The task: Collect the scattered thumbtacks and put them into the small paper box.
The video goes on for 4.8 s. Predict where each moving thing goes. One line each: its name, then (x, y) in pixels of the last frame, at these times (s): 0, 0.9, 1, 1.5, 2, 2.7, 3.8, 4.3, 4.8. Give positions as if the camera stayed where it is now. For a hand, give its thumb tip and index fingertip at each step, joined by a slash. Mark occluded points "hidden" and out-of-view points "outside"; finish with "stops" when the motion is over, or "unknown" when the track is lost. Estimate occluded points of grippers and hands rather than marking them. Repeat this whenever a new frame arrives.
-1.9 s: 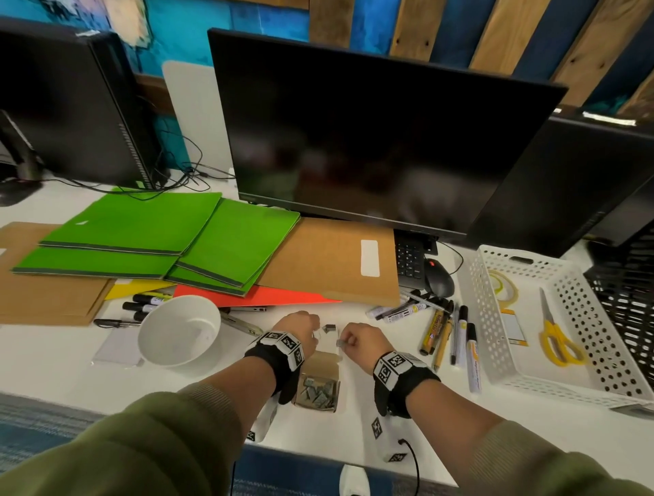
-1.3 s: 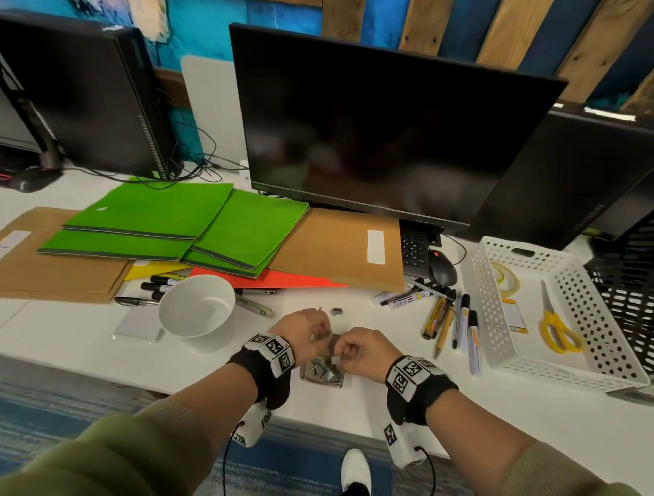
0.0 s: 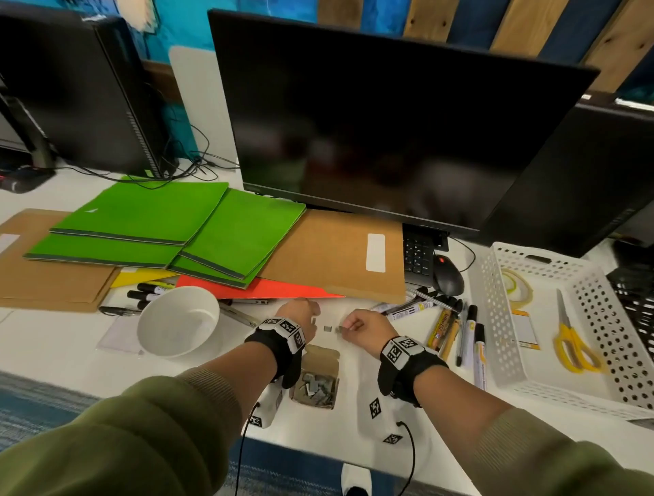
small paper box: (316, 387) (322, 385) (322, 384) (302, 370) (305, 355) (309, 351) (306, 354) (310, 350) (317, 344)
gray-green stapler: (239, 313) (239, 313) (239, 313) (239, 313) (239, 313) (239, 313) (239, 313) (235, 315) (255, 326)
left hand: (312, 322)/(316, 309) (317, 376)/(322, 362) (321, 386)/(322, 355) (296, 389)/(295, 346) (300, 371)/(299, 331) (299, 369)/(288, 312) (299, 368)/(295, 333) (254, 347)/(261, 311) (269, 352)/(274, 316)
right hand: (343, 333)/(344, 330) (339, 352)/(337, 342) (345, 347)/(342, 336) (337, 334)/(326, 326) (309, 350)/(300, 344) (332, 330)/(324, 320) (314, 370)/(308, 358) (320, 359)/(319, 349) (326, 357)/(326, 345)

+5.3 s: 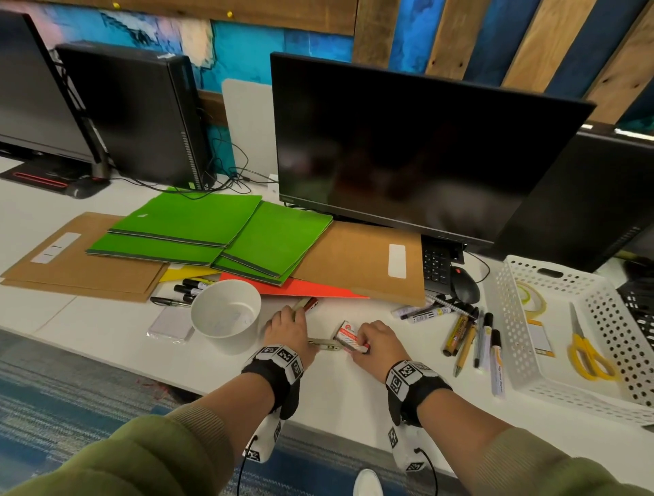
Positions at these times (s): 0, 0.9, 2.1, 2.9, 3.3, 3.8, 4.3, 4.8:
small paper box: (350, 337) (387, 342) (578, 317) (547, 332) (540, 331) stops
gray-green stapler: (307, 329) (337, 331) (523, 302) (522, 292) (529, 288) (579, 305) (583, 368) (559, 355)
left hand: (318, 341)/(301, 308) (335, 345)/(319, 324) (537, 316)/(502, 302) (537, 306)/(505, 293) (543, 301)/(513, 291) (595, 301)/(564, 300) (536, 335)/(530, 313) (535, 338)/(528, 311)
right hand: (354, 352)/(360, 344) (386, 356)/(397, 355) (571, 330)/(588, 323) (558, 346)/(559, 334) (550, 321)/(536, 314) (580, 317)/(558, 306) (614, 384)/(592, 360) (587, 371)/(574, 344)

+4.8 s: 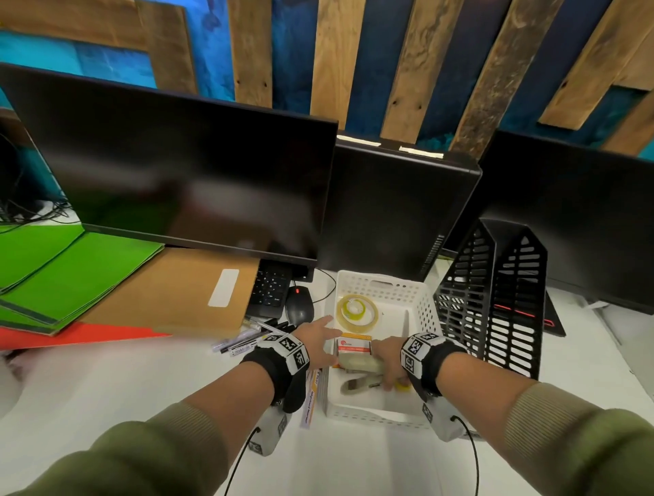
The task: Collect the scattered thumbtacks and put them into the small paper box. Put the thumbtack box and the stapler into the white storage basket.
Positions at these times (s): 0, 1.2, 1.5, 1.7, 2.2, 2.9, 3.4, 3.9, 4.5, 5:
white cup: (7, 387) (7, 387) (7, 387) (7, 387) (7, 387) (7, 387) (7, 387) (7, 387) (8, 378) (20, 377)
left hand: (337, 358)/(341, 328) (336, 359)/(343, 328) (338, 350)/(342, 321) (323, 333)/(326, 321) (230, 337)/(237, 330) (85, 369)/(98, 351) (29, 360)/(40, 341) outside outside outside
right hand: (384, 385)/(376, 358) (378, 386)/(377, 366) (370, 372)/(376, 359) (358, 342)/(361, 335) (266, 336)/(262, 344) (126, 381)/(120, 384) (71, 382)/(69, 388) (32, 381)/(24, 387) outside (14, 355)/(10, 370)

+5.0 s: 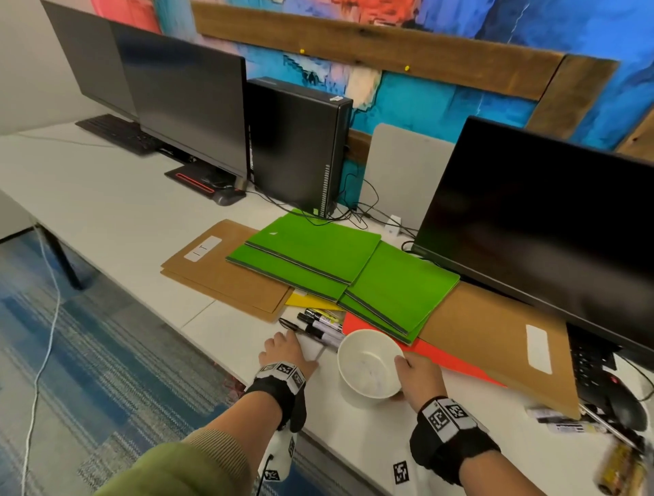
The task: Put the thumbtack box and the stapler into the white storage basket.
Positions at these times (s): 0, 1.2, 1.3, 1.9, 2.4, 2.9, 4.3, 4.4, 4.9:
white cup: (370, 367) (398, 374) (398, 374) (409, 380) (418, 375) stops
flat clear plastic case: (310, 349) (349, 326) (363, 328) (434, 350) (489, 384) (577, 415) outside outside outside
left hand: (318, 357)/(289, 329) (345, 312)/(338, 295) (358, 312)/(352, 294) (423, 379)/(394, 322) (431, 407)/(417, 335) (488, 400)/(471, 352) outside outside outside
right hand: (399, 358)/(390, 368) (425, 343)/(422, 338) (419, 332)/(417, 325) (462, 354)/(456, 352) (516, 407)/(516, 395) (601, 445)/(608, 433) outside outside outside

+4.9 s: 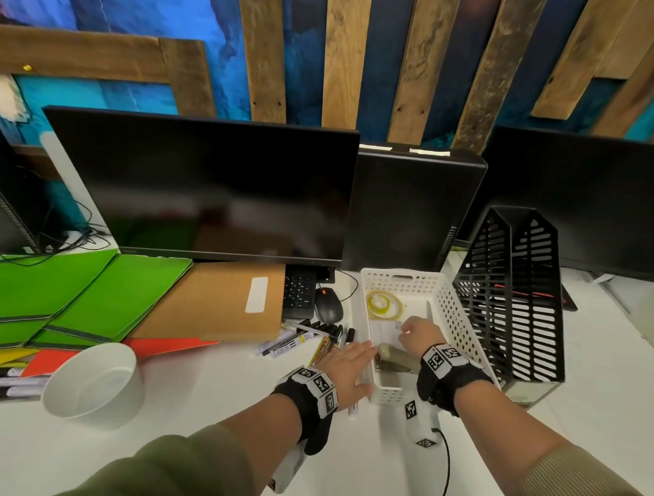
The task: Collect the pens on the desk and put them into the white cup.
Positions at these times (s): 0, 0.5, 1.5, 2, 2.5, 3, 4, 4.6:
slim black pen: outside outside outside outside outside outside (16, 404) (81, 364)
white marker with black cap: (20, 392) (20, 392) (20, 392) (20, 392) (12, 399) (20, 420) (90, 340) (118, 366)
left hand: (372, 381)/(375, 342) (287, 354)/(292, 344) outside outside outside outside (0, 386)/outside (71, 351)/(78, 314)
right hand: (405, 332)/(404, 327) (327, 339)/(321, 339) outside outside/(7, 404) (4, 433)/(20, 385) (23, 425)/(36, 414) (72, 356)/(80, 346) (108, 367)/(125, 369)

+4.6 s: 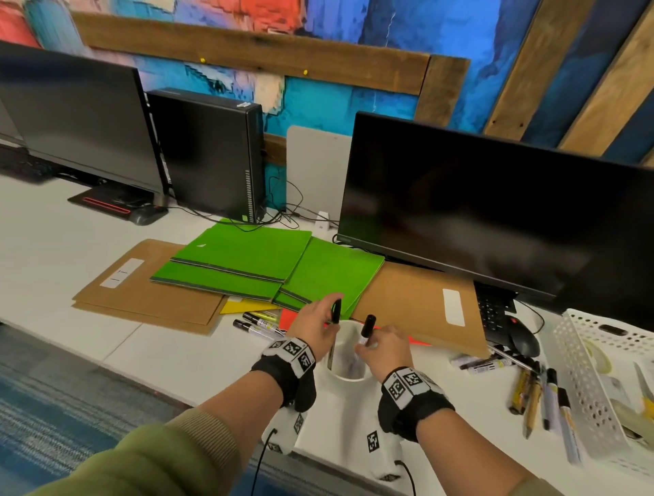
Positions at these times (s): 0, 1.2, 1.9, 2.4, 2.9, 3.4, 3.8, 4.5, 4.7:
white marker with black cap: (361, 344) (346, 343) stops
white marker with black cap: (257, 331) (242, 332) (238, 337) (290, 293) (334, 321) (335, 334) (336, 344) stops
white marker with black cap: (266, 323) (266, 323) (267, 342) (322, 303) (365, 335) (354, 341) stops
left hand: (336, 321)/(341, 290) (248, 344)/(255, 335) (236, 338)/(231, 342) (294, 283)/(283, 246) (337, 320)/(341, 289) (275, 316)/(275, 311) (254, 349)/(258, 321) (253, 339)/(273, 320) (245, 341)/(267, 320)
right hand: (358, 343)/(365, 348) (281, 363)/(280, 333) (277, 356)/(277, 344) (318, 310)/(326, 256) (367, 338)/(367, 304) (300, 324)/(295, 305) (270, 376)/(286, 342) (264, 363)/(299, 328) (266, 357)/(297, 327)

